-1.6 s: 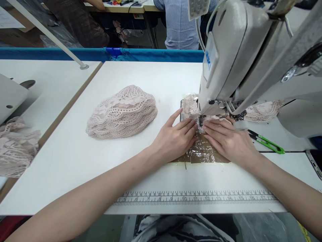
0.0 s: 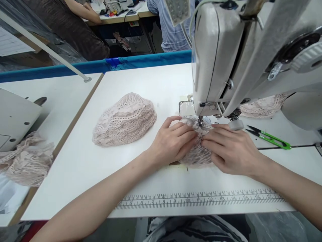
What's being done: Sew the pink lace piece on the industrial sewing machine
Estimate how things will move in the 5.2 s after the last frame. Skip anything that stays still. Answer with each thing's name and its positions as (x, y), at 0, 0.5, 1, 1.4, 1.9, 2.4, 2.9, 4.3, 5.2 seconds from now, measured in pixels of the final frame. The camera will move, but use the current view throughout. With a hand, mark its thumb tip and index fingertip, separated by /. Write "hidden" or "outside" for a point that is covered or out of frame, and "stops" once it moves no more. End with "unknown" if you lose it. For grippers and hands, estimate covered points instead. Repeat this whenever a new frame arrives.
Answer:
pink lace piece: (199, 143) (204, 146) (207, 146) (207, 146) (207, 143) (205, 142) (205, 140) (203, 138) (202, 134)
left hand: (196, 138)/(199, 135) (201, 145)/(205, 136) (205, 149)/(205, 136) (206, 150)/(205, 135) (205, 148)/(205, 134) (207, 168)/(203, 149) (206, 160)/(205, 139) (196, 145)/(202, 134) (196, 147)/(203, 137)
right hand: (211, 146)/(202, 144) (213, 137)/(206, 129) (212, 135)/(205, 123) (213, 135)/(204, 123) (212, 135)/(204, 123) (215, 140)/(206, 137) (217, 143)/(206, 144) (222, 140)/(205, 138) (214, 142)/(204, 139)

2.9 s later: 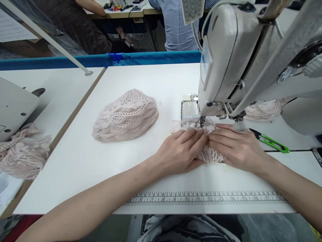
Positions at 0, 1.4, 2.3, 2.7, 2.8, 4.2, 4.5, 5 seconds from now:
pink lace piece: (207, 140) (204, 138) (204, 134) (204, 130) (203, 128) (198, 120) (196, 116) (194, 111)
left hand: (207, 159)/(207, 138) (198, 144)/(204, 133) (198, 146)/(204, 137) (197, 145)/(204, 136) (197, 144)/(204, 136) (202, 146)/(203, 134) (203, 144)/(202, 130) (203, 141)/(201, 127)
right hand: (218, 143)/(207, 143) (224, 140)/(207, 138) (215, 142)/(206, 139) (213, 142)/(205, 139) (213, 142)/(205, 139) (216, 140)/(205, 136) (217, 136)/(205, 132) (216, 134)/(206, 129)

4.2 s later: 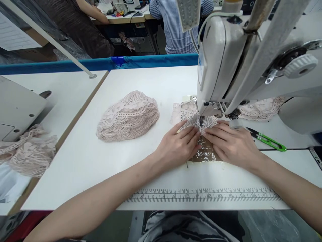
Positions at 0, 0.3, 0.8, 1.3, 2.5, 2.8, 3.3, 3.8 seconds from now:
pink lace piece: (197, 120) (195, 116) (193, 111) (193, 109) (180, 134) (166, 150) (175, 172) (156, 185)
left hand: (201, 145)/(202, 134) (202, 143)/(201, 129) (202, 140)/(200, 127) (201, 135)/(199, 122) (165, 123)/(174, 115) (154, 136)/(169, 136) (147, 187)/(175, 177) (131, 159)/(152, 137)
right hand: (214, 139)/(204, 135) (215, 135)/(204, 132) (215, 133)/(205, 128) (216, 131)/(207, 124) (219, 131)/(208, 127) (217, 138)/(206, 133) (179, 152)/(168, 148) (165, 169)/(157, 158)

